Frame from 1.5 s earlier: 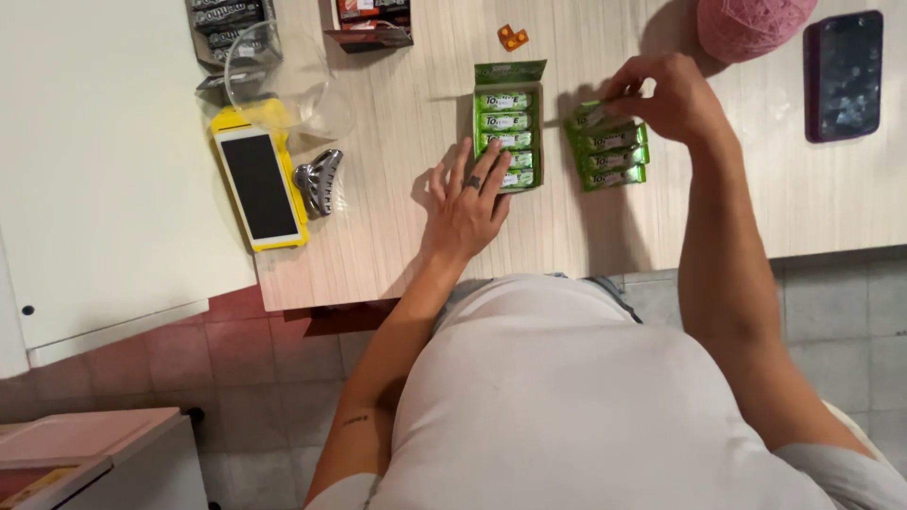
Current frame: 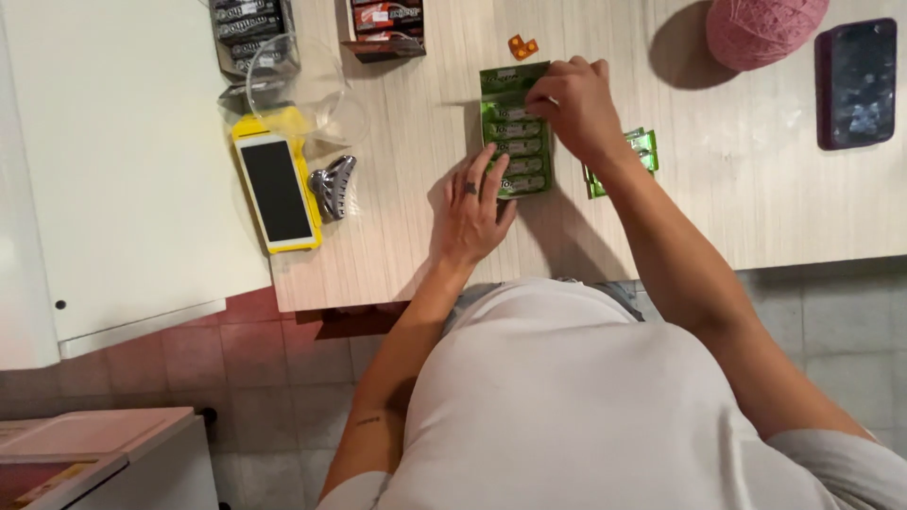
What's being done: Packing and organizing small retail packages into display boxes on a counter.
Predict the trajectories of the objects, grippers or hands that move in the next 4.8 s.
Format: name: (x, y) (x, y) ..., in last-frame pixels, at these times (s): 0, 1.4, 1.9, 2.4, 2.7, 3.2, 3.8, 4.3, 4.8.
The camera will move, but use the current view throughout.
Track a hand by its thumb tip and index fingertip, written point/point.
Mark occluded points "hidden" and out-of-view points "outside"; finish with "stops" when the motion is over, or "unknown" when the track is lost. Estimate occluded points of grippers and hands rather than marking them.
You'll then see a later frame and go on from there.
green gum pack: hidden (616, 136) (597, 133) (611, 143) stops
green gum pack: hidden hidden (620, 174) (620, 174) (615, 169) (607, 163) (581, 159) (510, 154) (509, 150)
left hand: (512, 196)/(505, 157) (539, 168)/(507, 112) (517, 209)/(497, 154) (503, 199)/(505, 180) (493, 196)/(507, 189) (500, 196)/(519, 186) (484, 197)/(514, 188) (500, 198)/(507, 195) (495, 199)/(516, 184)
right hand: (526, 102)/(531, 104) (643, 141)/(644, 126) (628, 136)/(627, 119) (543, 172)/(529, 174) (573, 163)/(558, 151) (637, 159)/(633, 142) (567, 146)/(558, 142) (514, 151)/(512, 147) (576, 138)/(577, 131)

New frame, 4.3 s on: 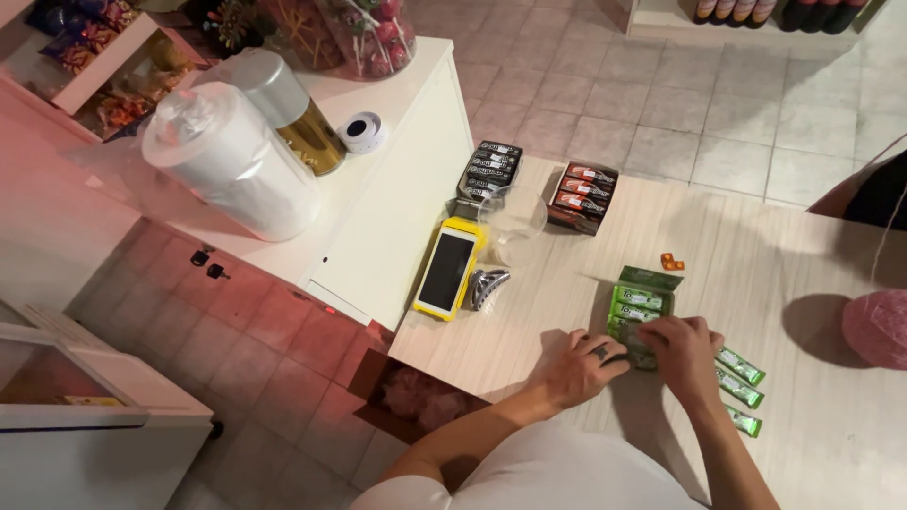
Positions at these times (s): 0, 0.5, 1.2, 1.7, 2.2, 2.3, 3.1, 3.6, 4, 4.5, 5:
green gum pack: (738, 387) (738, 387) (738, 387) hidden hidden hidden (807, 382) (803, 410) (809, 418) (799, 398) (789, 370)
green gum pack: (740, 419) (740, 419) (740, 419) (768, 380) (756, 376) (759, 373) (753, 383) stops
left hand: (616, 365)/(622, 366) (611, 364)/(635, 361) (628, 370)/(643, 358) (629, 354)/(613, 313) (603, 321)/(590, 305) (601, 321)/(589, 308) (592, 323)/(587, 313) (591, 313)/(594, 306) (832, 204)/(755, 91) (888, 161)/(808, 17) (621, 349)/(625, 298)
right hand: (641, 337)/(640, 333) (698, 354)/(701, 349) (725, 409)/(752, 357) (723, 395)/(760, 358) (735, 395)/(734, 366) (735, 389)/(739, 368) (804, 365)/(802, 362) (789, 366)/(783, 362) (788, 368)/(785, 367) (784, 370)/(782, 371) (789, 374)/(788, 365)

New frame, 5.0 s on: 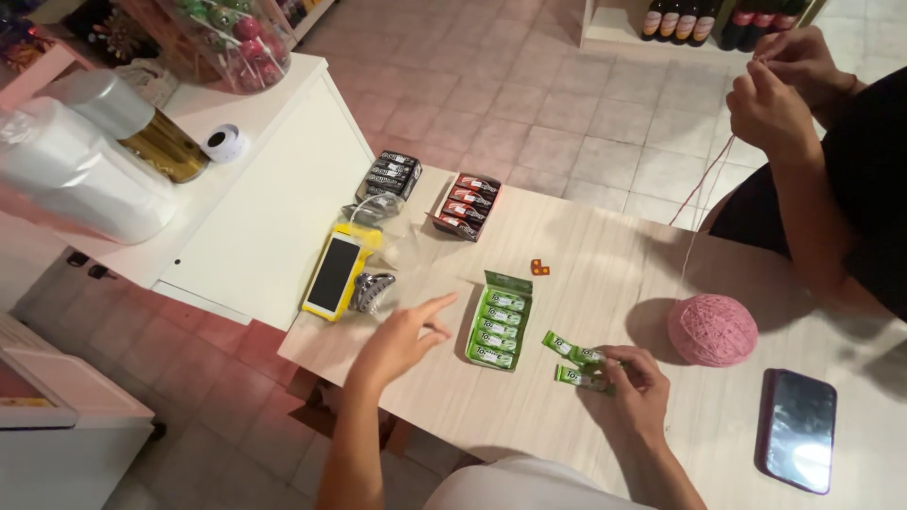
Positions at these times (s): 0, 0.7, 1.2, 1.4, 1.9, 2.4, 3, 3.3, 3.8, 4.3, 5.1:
green gum pack: (563, 346) (563, 346) (563, 346) (563, 346) (563, 346) (563, 346) (552, 339) (497, 300) (496, 297) (496, 297) hidden
green gum pack: (592, 358) (594, 351) (595, 349) (581, 332) (512, 318) (491, 319) (492, 323) (492, 323) hidden hidden hidden
green gum pack: (575, 377) (575, 377) (575, 377) (575, 377) (575, 377) (575, 377) (575, 377) (575, 377) (575, 377) (570, 353) (496, 315)
left hand: (442, 339)/(453, 293) (478, 364)/(461, 323) (478, 362)/(459, 319) (480, 360)/(460, 321) (481, 361)/(476, 338) (477, 361)/(483, 335) (481, 368)/(469, 332) (480, 368)/(467, 334) (475, 366)/(462, 331) (471, 365)/(461, 328) (308, 128)/(370, 54)
right hand: (605, 362)/(603, 355) (614, 366)/(610, 358) (610, 355)/(606, 350) (597, 341)/(593, 339) (515, 327)/(521, 311) (499, 321)/(501, 313) (572, 355)/(581, 345) (514, 308)/(513, 300) (555, 331)/(562, 331) (590, 369)/(585, 352) (508, 312)/(508, 310)

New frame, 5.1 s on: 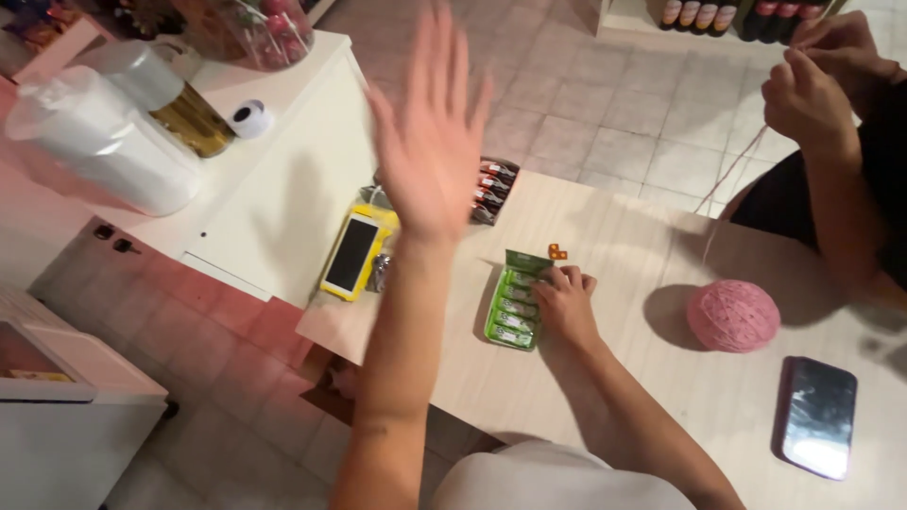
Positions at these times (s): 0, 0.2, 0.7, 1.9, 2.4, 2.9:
left hand: (364, 87)/(423, 15) (411, 67)/(449, 4) (543, 161)/(532, 147) (478, 304)/(485, 287) (471, 321)/(466, 299) (470, 333)/(466, 310)
right hand: (533, 293)/(534, 291) (538, 297)/(529, 292) (538, 297)/(530, 292) (559, 315)/(556, 328) (568, 317)/(564, 325) (574, 322)/(570, 325)

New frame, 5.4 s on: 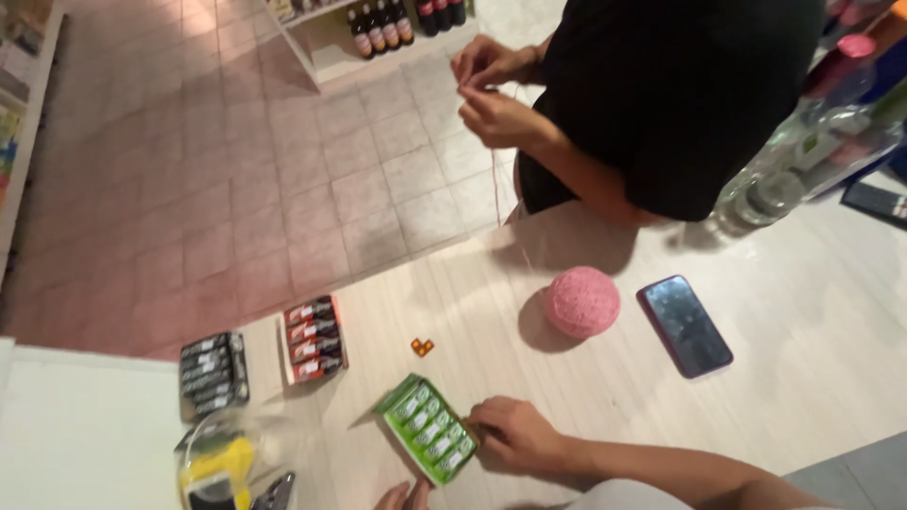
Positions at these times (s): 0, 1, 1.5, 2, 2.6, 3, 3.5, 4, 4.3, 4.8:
green gum display box: (428, 431) (428, 431) (428, 431) (428, 431) (422, 431) (415, 427) (411, 373) (244, 361) stops
left hand: (424, 493)/(431, 481) outside/(417, 480) outside/(418, 485) outside/(422, 484) (436, 509)/(427, 486) outside outside outside outside outside
right hand: (484, 437)/(470, 431) (467, 448)/(462, 447) (476, 441)/(464, 429) (470, 464)/(460, 461) (460, 467)/(466, 403) (435, 484)/(419, 387) (443, 406)/(414, 333) (272, 368)/(220, 344) (270, 362)/(213, 373) (275, 350)/(219, 390)

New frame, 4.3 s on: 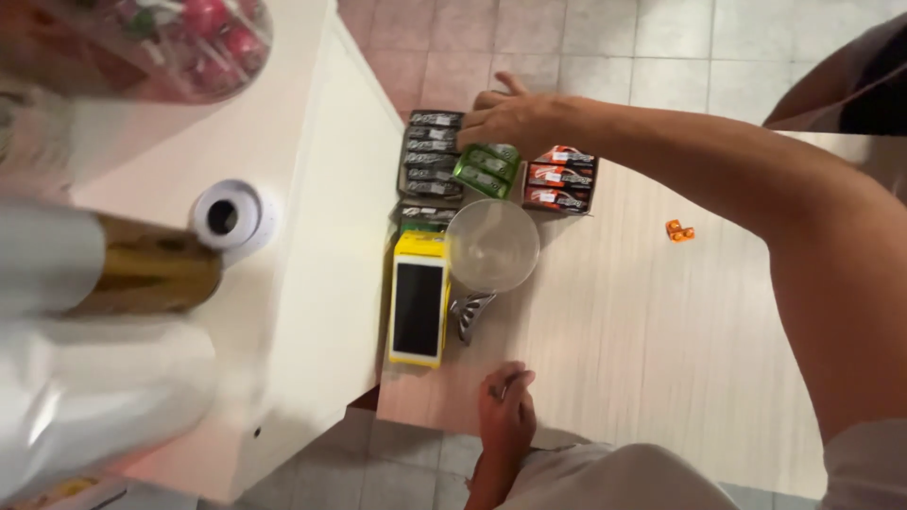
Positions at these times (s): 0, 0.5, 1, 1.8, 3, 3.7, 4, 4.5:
black gum display box: (432, 154) (432, 154) (432, 154) (435, 149) (717, 293) (651, 327) (639, 336) (642, 336)
black gum pack: hidden hidden hidden hidden hidden (649, 317) (649, 317) (679, 317)
left hand: (517, 384)/(530, 378) (514, 383)/(529, 377) (513, 384)/(529, 374) (515, 382)/(527, 373) (513, 378)/(532, 377) (602, 367)/(613, 342) (626, 336)/(633, 301) (611, 321)/(653, 296)
right hand: (513, 169)/(455, 153) (519, 158)/(456, 174) (527, 166)/(460, 174) (453, 103)/(449, 104) (791, 263)/(777, 263) (660, 374)/(683, 332) (650, 383)/(668, 344) (674, 388)/(688, 354)

